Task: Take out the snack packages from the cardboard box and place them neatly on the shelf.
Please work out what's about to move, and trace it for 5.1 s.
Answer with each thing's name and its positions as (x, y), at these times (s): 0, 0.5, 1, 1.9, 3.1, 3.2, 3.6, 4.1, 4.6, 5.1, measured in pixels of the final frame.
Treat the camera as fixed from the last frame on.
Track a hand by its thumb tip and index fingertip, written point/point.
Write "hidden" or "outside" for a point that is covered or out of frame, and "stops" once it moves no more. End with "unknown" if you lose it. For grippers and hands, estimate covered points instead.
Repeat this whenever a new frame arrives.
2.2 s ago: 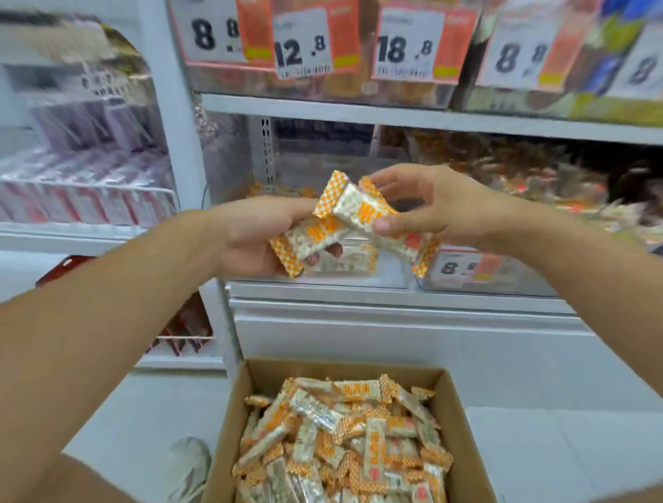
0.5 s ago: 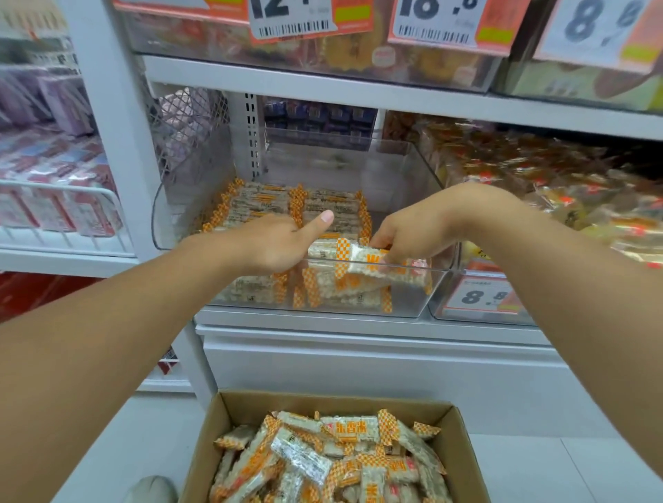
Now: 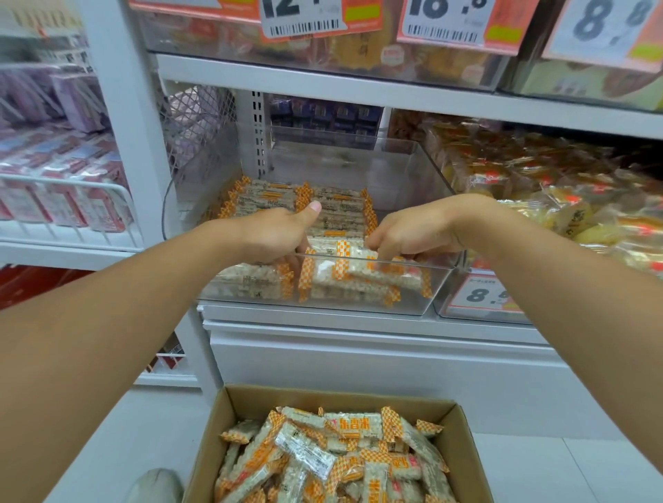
orange-and-white snack bar packet: (381, 271) (374, 281) (366, 283) (356, 296) (339, 297) stops
orange-and-white snack bar packet: (326, 248) (326, 250) (326, 248) (334, 250) (341, 250) stops
left hand: (321, 198)/(308, 253) (312, 267)/(307, 264) (314, 269)/(309, 264) (317, 252)/(316, 254) (313, 252)/(311, 243) (311, 250)/(311, 242) (316, 248)/(315, 252) (320, 253)/(325, 228) (328, 263)/(326, 225) (332, 267)/(331, 231)
right hand: (377, 274)/(388, 263) (358, 259)/(355, 263) (341, 268)/(344, 263) (341, 262)/(370, 260) (368, 241)/(368, 248) (370, 245)/(371, 249) (366, 252)/(375, 256) (355, 246)/(362, 251) (357, 240)/(362, 264) (352, 269)/(367, 248)

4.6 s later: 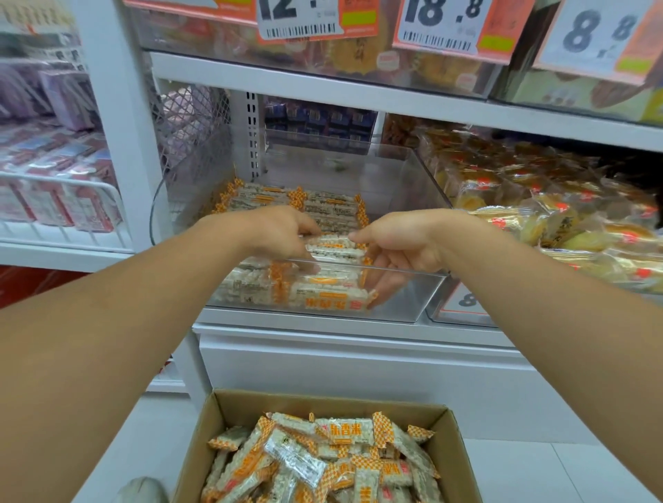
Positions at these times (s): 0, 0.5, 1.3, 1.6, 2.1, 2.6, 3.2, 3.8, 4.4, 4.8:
bunch of orange-and-white snack bars: hidden hidden hidden hidden hidden hidden (280, 491) outside (297, 480) (310, 484)
left hand: (321, 266)/(320, 228) (326, 271)/(324, 235) (308, 247)/(314, 238) (310, 248)/(315, 240) (301, 233)/(309, 235) (301, 461)/(290, 434) outside (328, 487)/(327, 497) (317, 486)/(313, 482) (339, 464)/(328, 461)
right hand: (351, 244)/(355, 268) (345, 273)/(361, 252) (335, 171)/(335, 196) (332, 185)/(356, 210) (343, 206)/(368, 231) (364, 440)/(372, 421) (357, 490)/(388, 480) (335, 491)/outside (374, 460)/(375, 450) outside/(335, 476)

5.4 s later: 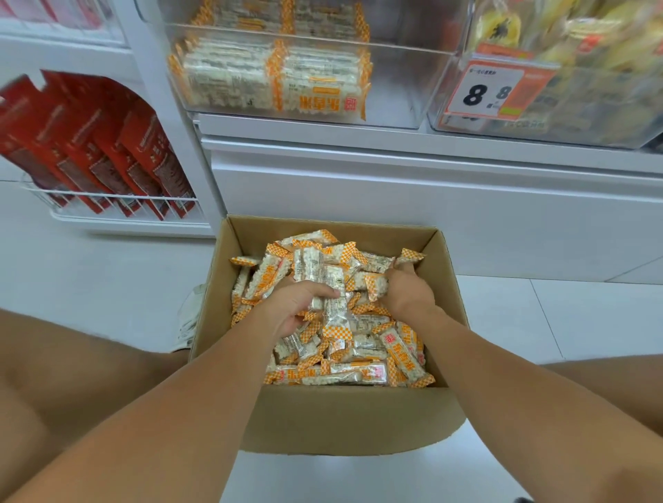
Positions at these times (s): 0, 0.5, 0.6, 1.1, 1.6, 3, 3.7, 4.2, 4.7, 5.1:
bunch of orange-and-white snack bars: (319, 284) (352, 158) (367, 104) (382, 38) (382, 48) (383, 4) (379, 15) (377, 20) (377, 25) (370, 22)
left hand: (346, 298)/(304, 278) (377, 72)/(364, 134) outside/(390, 70) outside/(413, 4) (409, 26)/(405, 29) outside (288, 8)/(267, 61) (291, 3)/(262, 53) (291, 2)/(277, 59) (291, 5)/(279, 61)
right hand: (382, 299)/(390, 280) (374, 144)/(375, 174) (390, 85)/(383, 129) outside/(378, 16) outside/(411, 21) (372, 24)/outside outside (367, 19)/(373, 20) (391, 48)/(386, 25) (385, 26)/(383, 20)

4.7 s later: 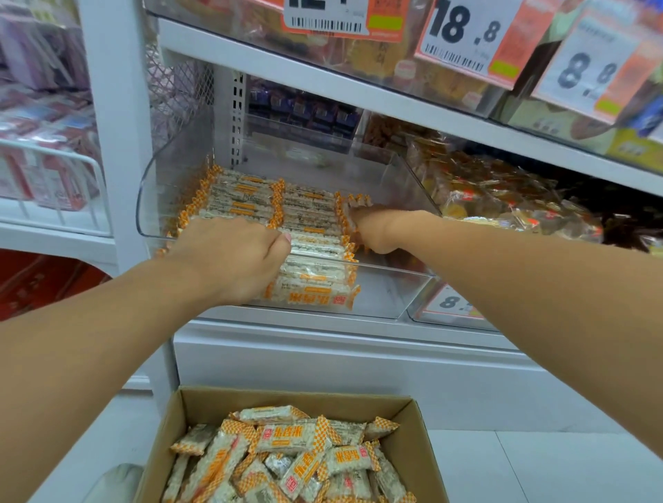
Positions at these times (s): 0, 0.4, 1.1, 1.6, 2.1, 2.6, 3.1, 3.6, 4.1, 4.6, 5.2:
bunch of orange-and-white snack bars: hidden hidden hidden hidden outside outside outside outside outside (284, 501) (304, 481)
left hand: (293, 226)/(271, 258) (293, 228)/(272, 259) outside/(241, 488) outside outside (280, 443)/(307, 478) (317, 497)/(264, 473) outside/(227, 479) outside/(261, 459) (320, 477)/(252, 432) (345, 465)/(309, 419)
right hand: (368, 235)/(363, 213) (365, 223)/(362, 214) outside/(362, 499) outside outside outside outside outside outside outside/(289, 474) outside/(302, 485)

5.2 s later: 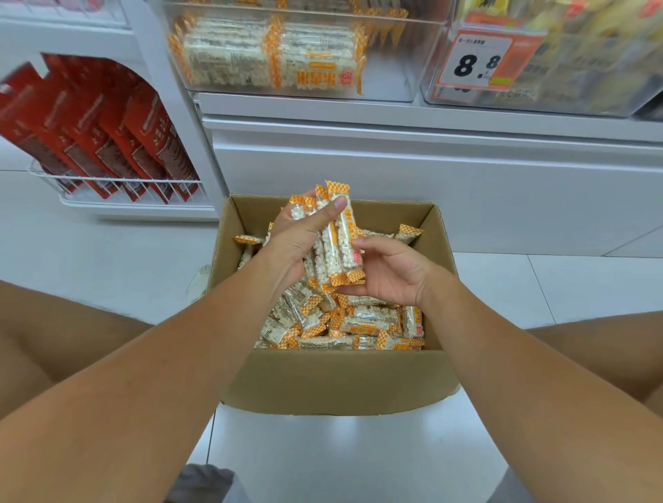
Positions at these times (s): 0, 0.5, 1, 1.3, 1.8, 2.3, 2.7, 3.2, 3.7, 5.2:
bunch of orange-and-white snack bars: (327, 236) (337, 175) outside outside (397, 11) (381, 59) stops
left hand: (351, 204)/(329, 197) (301, 119)/(308, 154) outside outside outside/(309, 39) outside/(310, 39) outside/(307, 43) outside (286, 314)/(268, 325) (312, 235)/(307, 255)
right hand: (343, 245)/(327, 240) (348, 177)/(340, 169) outside outside (358, 6)/(375, 3) outside outside/(382, 11) outside (344, 314)/(360, 297) (331, 230)/(323, 253)

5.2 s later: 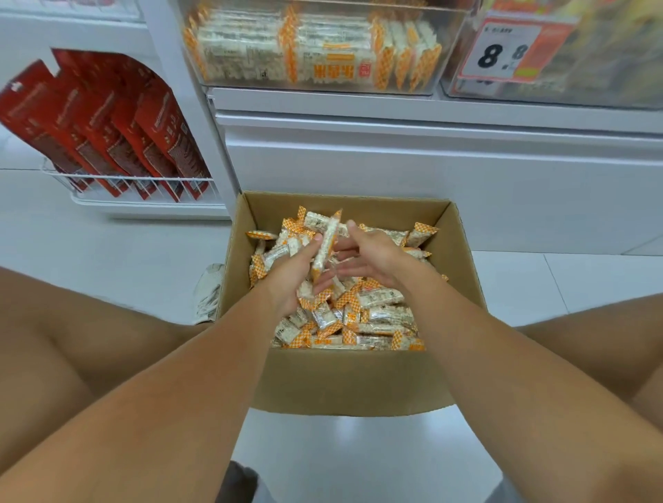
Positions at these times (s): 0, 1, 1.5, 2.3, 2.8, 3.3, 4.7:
bunch of orange-and-white snack bars: (316, 254) (328, 141) (371, 59) outside outside outside outside
left hand: (327, 233)/(321, 253) (388, 158)/(359, 166) (422, 74)/(396, 86) outside/(221, 16) outside/(235, 10) outside/(236, 5) (339, 151)/(321, 149)
right hand: (345, 228)/(337, 251) (380, 115)/(379, 110) (398, 83)/outside outside outside outside (350, 128)/(358, 151)

